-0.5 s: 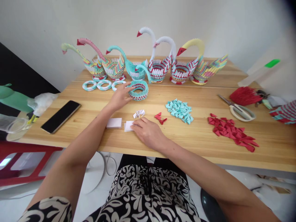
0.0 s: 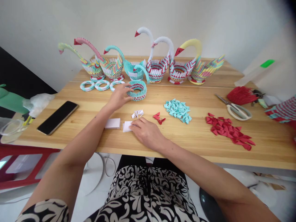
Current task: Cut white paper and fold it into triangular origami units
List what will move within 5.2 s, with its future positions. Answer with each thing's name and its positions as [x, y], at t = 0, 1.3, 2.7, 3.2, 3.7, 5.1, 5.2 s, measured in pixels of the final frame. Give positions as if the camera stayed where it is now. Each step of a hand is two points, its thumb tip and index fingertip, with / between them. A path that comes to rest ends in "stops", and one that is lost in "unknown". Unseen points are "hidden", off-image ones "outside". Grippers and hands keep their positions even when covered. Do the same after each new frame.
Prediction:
small white paper sheet: [128, 126] [128, 127] [138, 110] [143, 99] [148, 102] [147, 106] [148, 104]
left hand: [133, 98]/[134, 91] [123, 91]/[126, 84] [131, 89]/[136, 89] [143, 96]/[140, 100] [150, 106]/[151, 102] [151, 108]/[150, 111] [151, 106]/[148, 110]
right hand: [134, 130]/[131, 129] [131, 133]/[131, 131] [143, 110]/[142, 110] [157, 101]/[153, 96] [155, 102]/[156, 105] [155, 102]/[154, 105] [155, 101]/[153, 101]

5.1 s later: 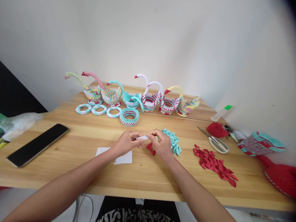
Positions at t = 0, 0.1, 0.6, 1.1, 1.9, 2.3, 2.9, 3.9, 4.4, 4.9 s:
left hand: [146, 140]/[144, 142] [145, 139]/[142, 142] [144, 136]/[139, 140] [142, 131]/[139, 137] [141, 131]/[137, 139] [141, 137]/[139, 145] [143, 139]/[140, 146] [147, 141]/[144, 145] [145, 137]/[142, 135] [143, 133]/[142, 137]
right hand: [149, 134]/[148, 136] [149, 133]/[147, 133] [148, 134]/[150, 138] [145, 137]/[147, 142] [148, 137]/[142, 138] [147, 136]/[145, 137] [146, 136]/[145, 132] [148, 135]/[147, 137] [152, 134]/[148, 129] [149, 137]/[145, 140]

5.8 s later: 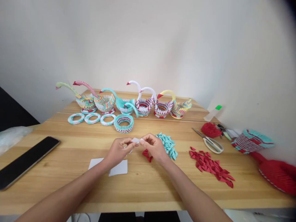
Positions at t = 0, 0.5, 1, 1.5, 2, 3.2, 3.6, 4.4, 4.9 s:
right hand: [141, 141]/[142, 143] [140, 142]/[141, 137] [140, 142]/[139, 140] [141, 142]/[139, 143] [144, 145]/[137, 145] [143, 138]/[138, 137] [140, 141]/[139, 144] stops

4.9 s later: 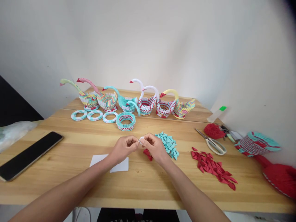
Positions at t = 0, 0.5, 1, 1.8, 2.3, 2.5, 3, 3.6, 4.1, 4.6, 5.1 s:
small white paper sheet: [141, 141] [141, 139] [143, 140] [138, 144] [138, 143] [137, 145] [137, 141] [136, 145] [137, 142] [139, 140] [141, 143]
left hand: [140, 143]/[138, 147] [141, 141]/[139, 143] [142, 142]/[140, 145] [139, 138]/[137, 144] [139, 138]/[136, 142] [139, 139]/[136, 138] [138, 138]/[136, 144] [140, 142]/[136, 147] [139, 142]/[138, 146] [139, 141]/[136, 146] [141, 146]/[141, 149]
right hand: [141, 139]/[142, 141] [143, 138]/[143, 143] [141, 140]/[142, 142] [143, 141]/[139, 140] [142, 139]/[140, 143] [141, 140]/[140, 144] [142, 140]/[142, 143] [143, 143]/[139, 145] [141, 141]/[141, 138] [142, 140]/[140, 135] [143, 140]/[143, 145]

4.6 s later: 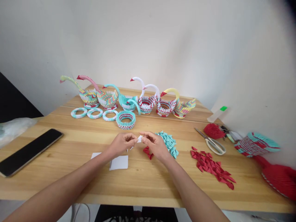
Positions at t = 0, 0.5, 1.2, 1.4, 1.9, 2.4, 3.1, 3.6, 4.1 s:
small white paper sheet: [139, 139] [141, 142] [142, 142] [142, 142] [141, 140] [143, 139] [142, 139] [144, 138] [149, 135]
left hand: [139, 139]/[136, 145] [140, 144]/[140, 148] [138, 144]/[140, 146] [138, 144]/[139, 147] [141, 140]/[136, 146] [140, 142]/[137, 146] [140, 142]/[137, 147] [144, 141]/[141, 145] [149, 136]/[148, 141]
right hand: [142, 138]/[139, 134] [142, 138]/[143, 143] [143, 137]/[145, 145] [143, 137]/[145, 146] [144, 137]/[144, 146] [142, 139]/[143, 144] [142, 139]/[142, 143] [146, 136]/[146, 140] [151, 133]/[151, 139]

